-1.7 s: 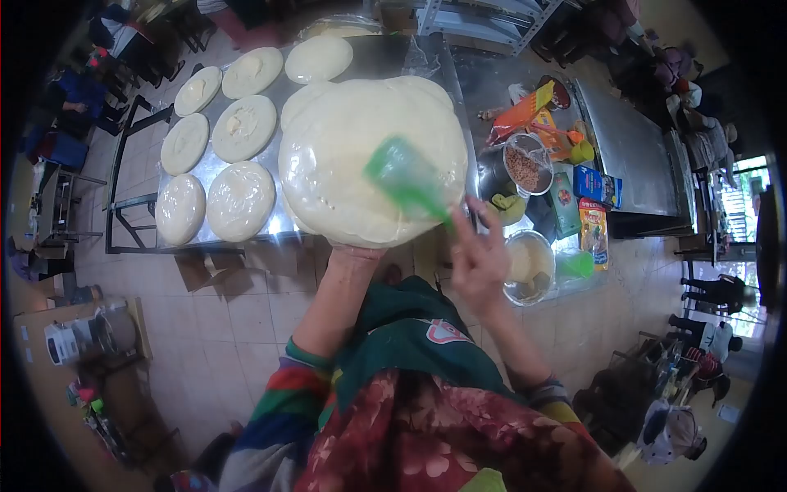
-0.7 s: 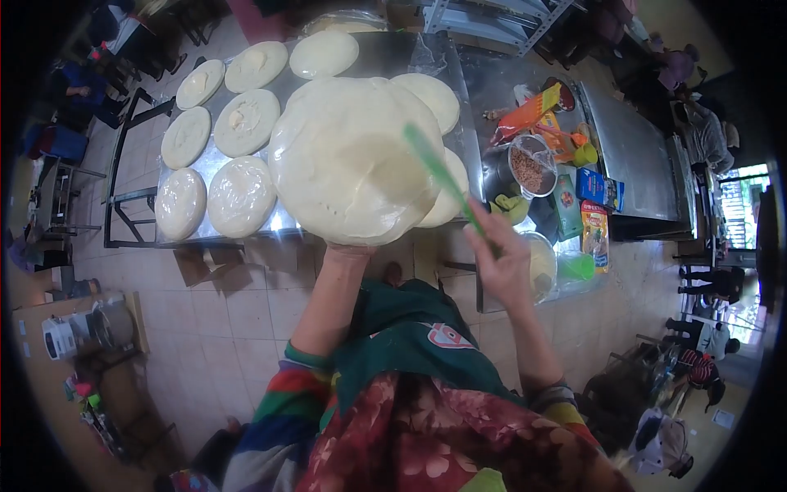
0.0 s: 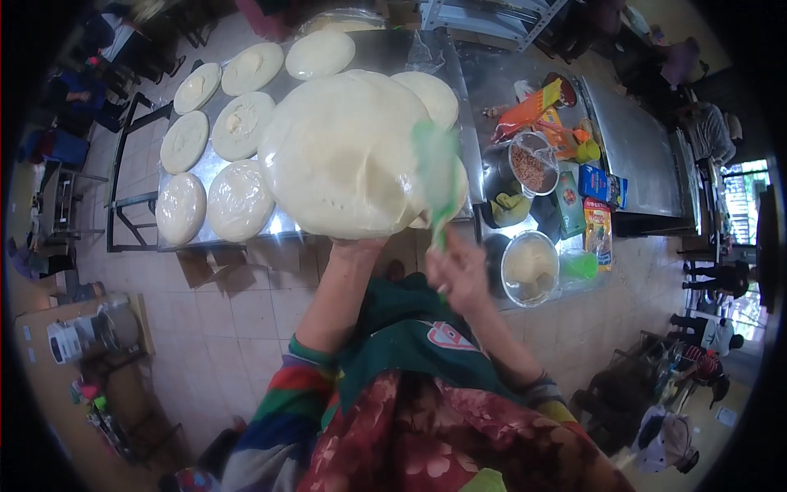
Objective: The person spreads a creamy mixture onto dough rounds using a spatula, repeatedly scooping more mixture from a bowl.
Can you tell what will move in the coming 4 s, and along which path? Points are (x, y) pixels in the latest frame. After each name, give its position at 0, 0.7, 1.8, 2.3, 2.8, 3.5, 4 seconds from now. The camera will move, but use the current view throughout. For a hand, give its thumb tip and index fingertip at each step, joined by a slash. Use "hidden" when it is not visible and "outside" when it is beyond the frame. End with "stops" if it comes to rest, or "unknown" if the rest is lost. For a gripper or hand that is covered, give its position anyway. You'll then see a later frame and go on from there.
green spatula: (438, 197) (363, 278) (468, 163) (474, 164) (451, 93) (384, 213) (425, 143)
dough round: (346, 155) hidden hidden hidden (397, 208) (415, 227) (411, 217)
right hand: (429, 253)/(423, 228) (425, 287)/(409, 258) (452, 227)/(444, 204) (493, 223)/(491, 184) (503, 123)/(481, 102) (450, 213)/(419, 199) (475, 175)/(452, 154)

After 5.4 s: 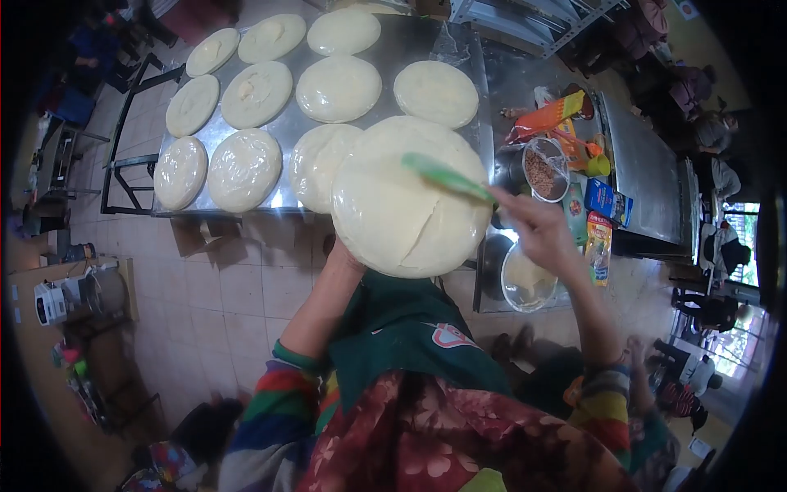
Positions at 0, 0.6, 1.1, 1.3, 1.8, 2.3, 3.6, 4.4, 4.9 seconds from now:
green spatula: (467, 187) (364, 245) (254, 91) (248, 107) (229, 103) (205, 191) (314, 193) (337, 136) (338, 149)
dough round: (412, 197) (331, 177) hidden hidden hidden hidden (229, 143) (224, 145) (219, 140)
left hand: (358, 189)/(386, 174) (287, 187)/(305, 167) unknown
right hand: (513, 223)/(491, 185) (422, 256)/(386, 234) (278, 105)/(266, 89) (272, 114)/(250, 100) (239, 108)/(243, 111) (253, 185)/(202, 172) (350, 231)/(336, 197) (330, 200)/(329, 169) (331, 205)/(325, 181)

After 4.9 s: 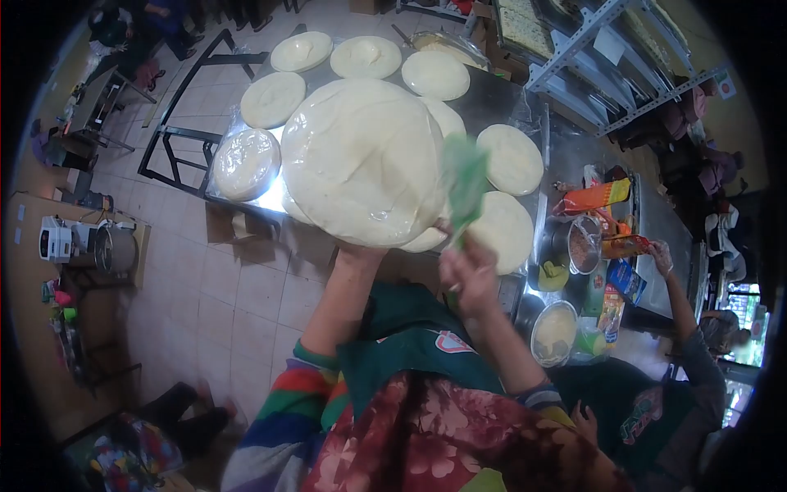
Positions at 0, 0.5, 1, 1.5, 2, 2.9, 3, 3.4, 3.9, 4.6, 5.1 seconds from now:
green spatula: (462, 207) (437, 202) (367, 165) (382, 155) (536, 140) (573, 223) (577, 218) (511, 164) (365, 102) (364, 106) (319, 150)
dough round: (364, 164) (355, 151) (320, 114) (337, 80) (439, 83) (513, 102) stops
left hand: (313, 204)/(355, 159) (305, 184)/(343, 145) (273, 140)/(312, 107) (308, 101)/(349, 77) (418, 95)/(442, 83) (499, 91)/(504, 95) (489, 92)/(496, 94) (377, 88)/(382, 86) (302, 102)/(312, 109) (316, 104)/(333, 98) (300, 121)/(322, 109)
right hand: (448, 254)/(441, 230) (443, 244)/(441, 213) (389, 201)/(381, 171) (365, 190)/(374, 179) (529, 163)/(521, 150) (568, 235)/(562, 230) (569, 233)/(564, 225) (499, 187)/(502, 178) (376, 118)/(375, 105) (379, 128)/(376, 112) (353, 178)/(343, 154)

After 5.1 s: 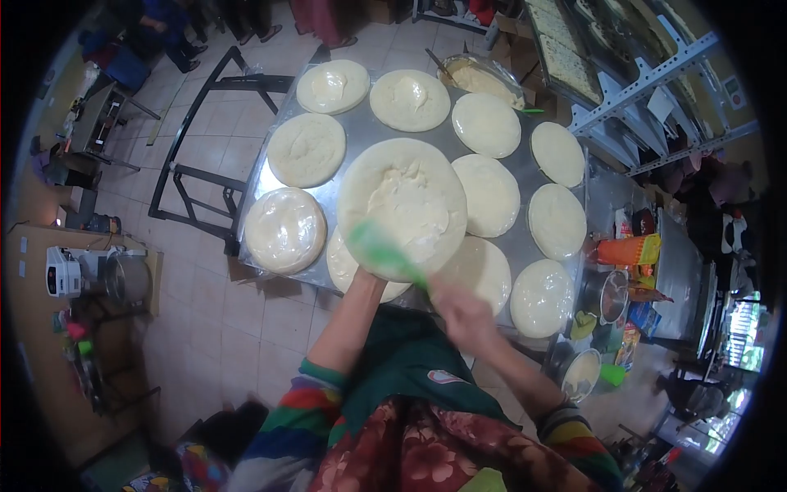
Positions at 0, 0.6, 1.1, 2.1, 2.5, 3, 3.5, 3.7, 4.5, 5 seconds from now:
green spatula: (402, 266) (390, 213) (441, 100) (311, 172) (313, 264) (404, 267) (403, 305) (455, 279) (491, 208) (391, 328)
dough round: (403, 209) (381, 227) (293, 194) (332, 187) (370, 228) hidden hidden hidden (396, 230) (369, 224)
left hand: (366, 215)/(390, 198) (339, 224)/(365, 207) (259, 181)/(282, 168) (287, 187)/(309, 178) (320, 234)/(346, 217) unknown
right hand: (442, 300)/(433, 277) (424, 263)/(411, 241) (450, 118)/(450, 105) (354, 204)/(339, 177) (385, 286)/(350, 259) (452, 304)/(438, 277) (456, 334)/(444, 314) (482, 319)/(476, 295) (491, 267)/(486, 236) (431, 356)/(421, 333)

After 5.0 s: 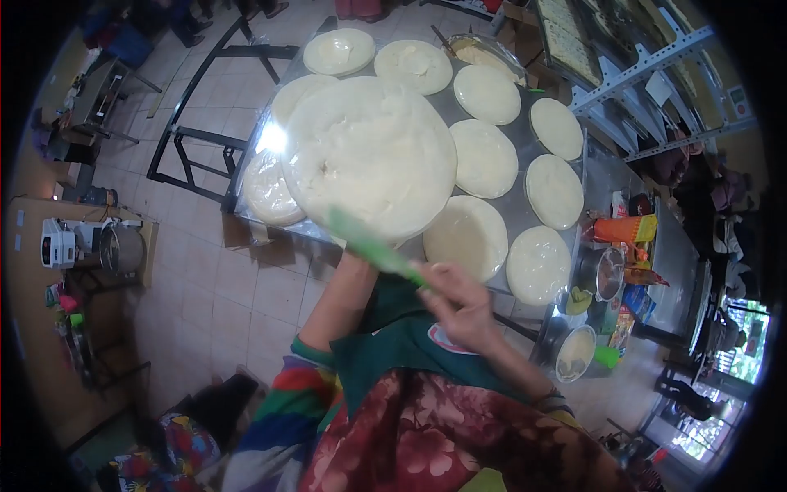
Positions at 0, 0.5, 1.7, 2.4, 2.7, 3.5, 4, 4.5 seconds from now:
green spatula: (387, 256) (487, 158) (385, 271) (402, 280) (471, 176) (439, 221) (401, 275) (360, 251)
dough round: (370, 160) (383, 159) (385, 171) (359, 178) (371, 177) (363, 174) (366, 170) (347, 158)
left hand: (337, 188)/(378, 159) (326, 196)/(364, 160) (346, 213)/(375, 186) (330, 208)/(366, 174) (326, 213)/(363, 180) (321, 210)/(358, 175) (329, 204)/(367, 172) (337, 202)/(342, 184)
right hand: (428, 291)/(419, 261) (488, 219)/(482, 192) (446, 296)/(427, 274) (440, 300)/(436, 273) (473, 243)/(467, 217) (476, 266)/(470, 236) (435, 293)/(427, 269) (415, 278)/(395, 252)

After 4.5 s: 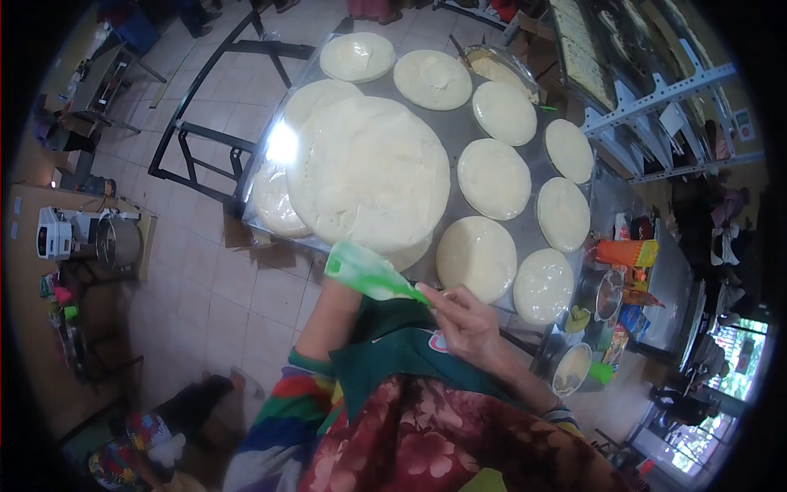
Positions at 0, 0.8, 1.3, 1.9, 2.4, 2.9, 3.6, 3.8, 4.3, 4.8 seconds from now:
green spatula: (387, 282) (383, 56) (379, 66) (256, 130) (339, 145) (345, 251) (469, 171) (349, 287) (414, 237) (392, 267)
dough round: (368, 176) (251, 169) (253, 137) (284, 103) (310, 128) (351, 160) (357, 169) (355, 170) (341, 172) (362, 176)
left hand: (356, 221)/(361, 202) (230, 180)/(245, 176) (226, 143)/(243, 139) (250, 118)/(272, 102) (271, 143)/(298, 124) (327, 178)/(349, 155) (293, 195)/(339, 167) (313, 214)/(348, 183) (296, 201)/(338, 165) (316, 209)/(353, 182)
right hand: (440, 310)/(424, 286) (390, 74)/(392, 64) (385, 67)/(379, 68) (293, 147)/(274, 120) (371, 191)/(352, 155) (398, 281)/(380, 252) (466, 235)/(469, 199) (400, 325)/(388, 295) (403, 288)/(402, 263) (436, 311)/(427, 280)

